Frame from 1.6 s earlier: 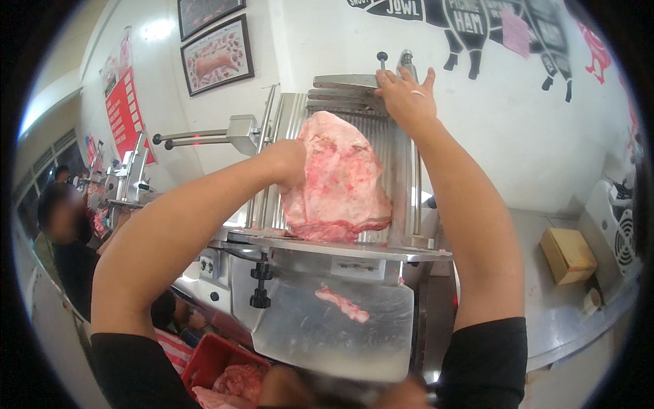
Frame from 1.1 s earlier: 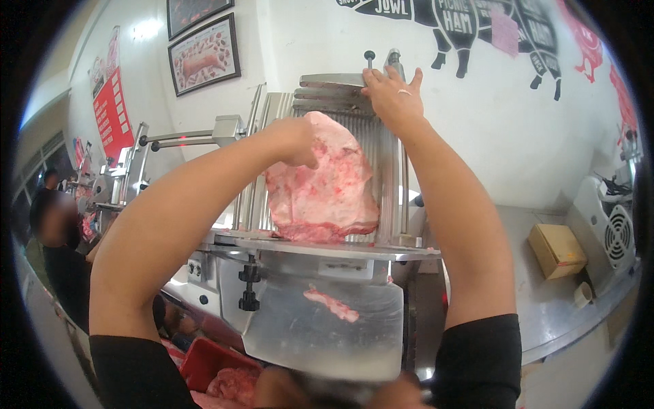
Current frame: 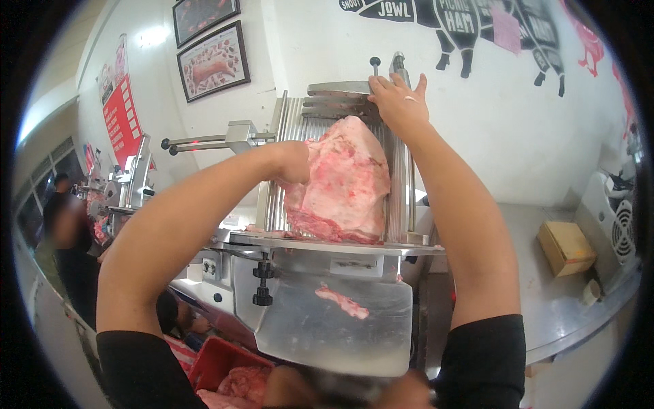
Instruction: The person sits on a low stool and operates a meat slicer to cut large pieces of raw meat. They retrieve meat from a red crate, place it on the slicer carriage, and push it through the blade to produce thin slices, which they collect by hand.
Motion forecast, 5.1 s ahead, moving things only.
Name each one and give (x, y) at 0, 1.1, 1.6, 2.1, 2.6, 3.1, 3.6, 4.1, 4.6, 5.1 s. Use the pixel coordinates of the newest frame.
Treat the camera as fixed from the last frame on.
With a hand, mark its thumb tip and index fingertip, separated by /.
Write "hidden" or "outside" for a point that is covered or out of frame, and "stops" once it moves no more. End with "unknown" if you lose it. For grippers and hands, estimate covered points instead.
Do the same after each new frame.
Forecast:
large slab of raw pork: (338, 182) (298, 181) stops
metal meat clamp with black ball handles: (240, 136) (248, 141) (190, 149) stops
left hand: (309, 180)/(298, 178) (222, 126)/(215, 157) (137, 266)/(154, 256) (308, 237)/(313, 237) (315, 239)/(315, 241) (305, 237)/(315, 242) (305, 240)/(309, 239) (303, 246)/(307, 247) (300, 243)/(306, 242) (306, 241)/(311, 240)
right hand: (379, 94)/(377, 78) (386, 103)/(386, 82) (466, 218)/(456, 216) (397, 323)/(400, 328) (416, 275)/(418, 276) (307, 272)/(314, 242) (303, 275)/(311, 243) (302, 277)/(309, 245) (308, 276)/(314, 242) (317, 273)/(317, 241)

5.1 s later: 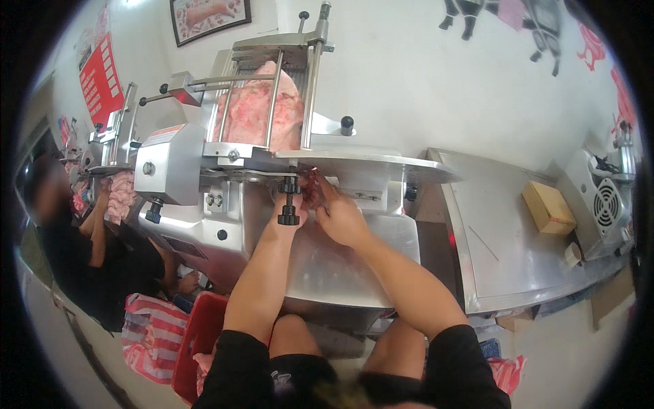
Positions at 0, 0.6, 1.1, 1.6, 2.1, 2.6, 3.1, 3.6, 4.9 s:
right hand: (322, 206)/(321, 173) (325, 203)/(320, 180) (321, 205)/(322, 175) (324, 207)/(322, 179) (320, 206)/(322, 173) (323, 206)/(318, 183) (317, 215)/(311, 203) (353, 235)/(351, 228) (403, 211)/(404, 213)

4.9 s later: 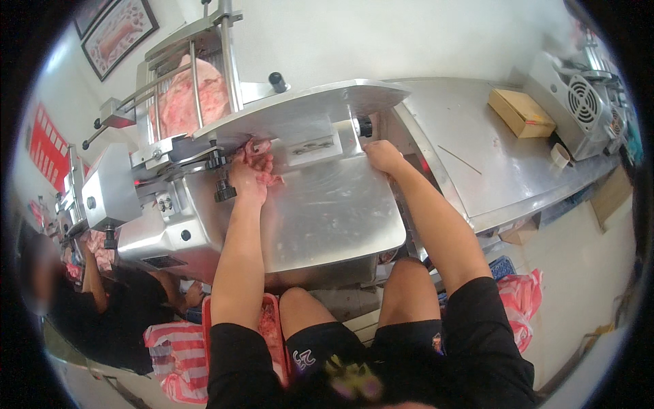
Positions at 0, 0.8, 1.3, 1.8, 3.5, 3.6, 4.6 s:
bunch of thin pork slices: (260, 162) (251, 173) (256, 169) (271, 186) (260, 158) (260, 159) (263, 155)
left hand: (237, 153)/(249, 147) (235, 156)/(245, 154) (243, 151)/(253, 148) (260, 152)/(267, 152) (245, 146)/(247, 148) (245, 147)/(247, 150) (246, 147)/(251, 142)
right hand: (360, 152)/(363, 155) (265, 177)/(263, 148) (262, 175)/(253, 160) (265, 169)/(264, 161) (264, 203)/(262, 196) (265, 203)/(264, 197) (314, 195)/(314, 188)

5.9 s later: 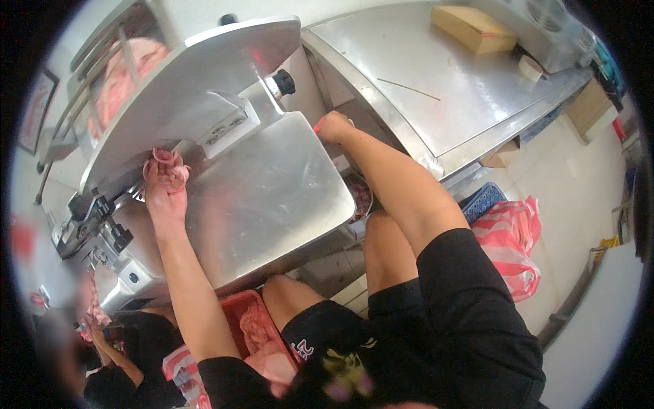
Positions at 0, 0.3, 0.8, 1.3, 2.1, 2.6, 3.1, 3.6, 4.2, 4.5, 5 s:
bunch of thin pork slices: (169, 168) (177, 170) (171, 172) (175, 174) (187, 168) (183, 160) (202, 176) (189, 167) (190, 175) (187, 181) (181, 167)
left hand: (150, 163)/(157, 154) (151, 164)/(160, 162) (166, 156)/(166, 153) (160, 164)/(162, 155) (172, 159)/(173, 154) (170, 155)/(173, 149) (174, 155)/(176, 158) (169, 156)/(175, 156) (170, 156)/(173, 156) (169, 155)/(169, 161) (165, 154)/(170, 146)
right hand: (315, 129)/(321, 133) (300, 89)/(297, 89) (196, 184)/(190, 176) (191, 189)/(171, 160) (193, 187)/(178, 161) (203, 178)/(179, 152) (207, 180)/(208, 169) (199, 187)/(177, 142) (206, 187)/(197, 172) (208, 196)/(206, 181) (185, 199)/(165, 146)

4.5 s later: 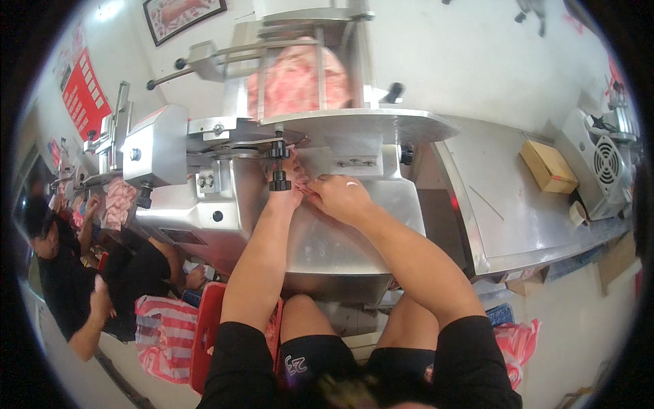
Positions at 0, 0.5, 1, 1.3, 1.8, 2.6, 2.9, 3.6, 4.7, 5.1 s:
bunch of thin pork slices: (300, 179) (306, 165) (310, 172) (302, 178) (304, 168) (293, 171) (290, 176) (293, 176) (312, 175) (310, 180)
black slicer thickness knob: (407, 154) (407, 154) (407, 154) (407, 154) (407, 154) (393, 152) (389, 152) (393, 155) (404, 156) (404, 156)
left hand: (296, 149)/(293, 153) (295, 146)/(301, 143) (305, 148)/(306, 147) (297, 150)/(295, 147) (291, 146)/(293, 145) (278, 147)/(280, 148) (270, 148)/(276, 149) (279, 155)/(281, 154) (301, 148)/(304, 144) (294, 152)/(295, 150)
right hand: (313, 201)/(316, 189) (302, 191)/(310, 142) (314, 187)/(311, 161) (311, 200)/(312, 177) (299, 189)/(306, 148) (408, 143)/(409, 142) (394, 144)/(395, 145) (394, 145)/(397, 147) (315, 185)/(315, 164) (312, 189)/(309, 162)

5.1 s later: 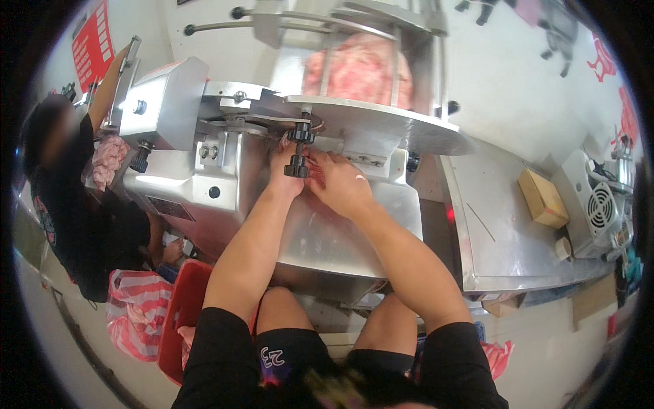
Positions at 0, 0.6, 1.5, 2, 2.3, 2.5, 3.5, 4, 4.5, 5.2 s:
bunch of thin pork slices: (313, 170) (312, 161) (311, 159) (310, 160) (312, 167) (311, 168) (310, 169) (311, 163) (310, 160) (338, 184)
right hand: (314, 180)/(315, 151) (311, 173)/(318, 137) (310, 176)/(325, 130) (313, 177)/(316, 148) (323, 169)/(320, 156) (327, 170)/(324, 158) (328, 176)/(330, 176) (320, 175)/(327, 132) (314, 181)/(322, 139) (340, 188)/(346, 176)

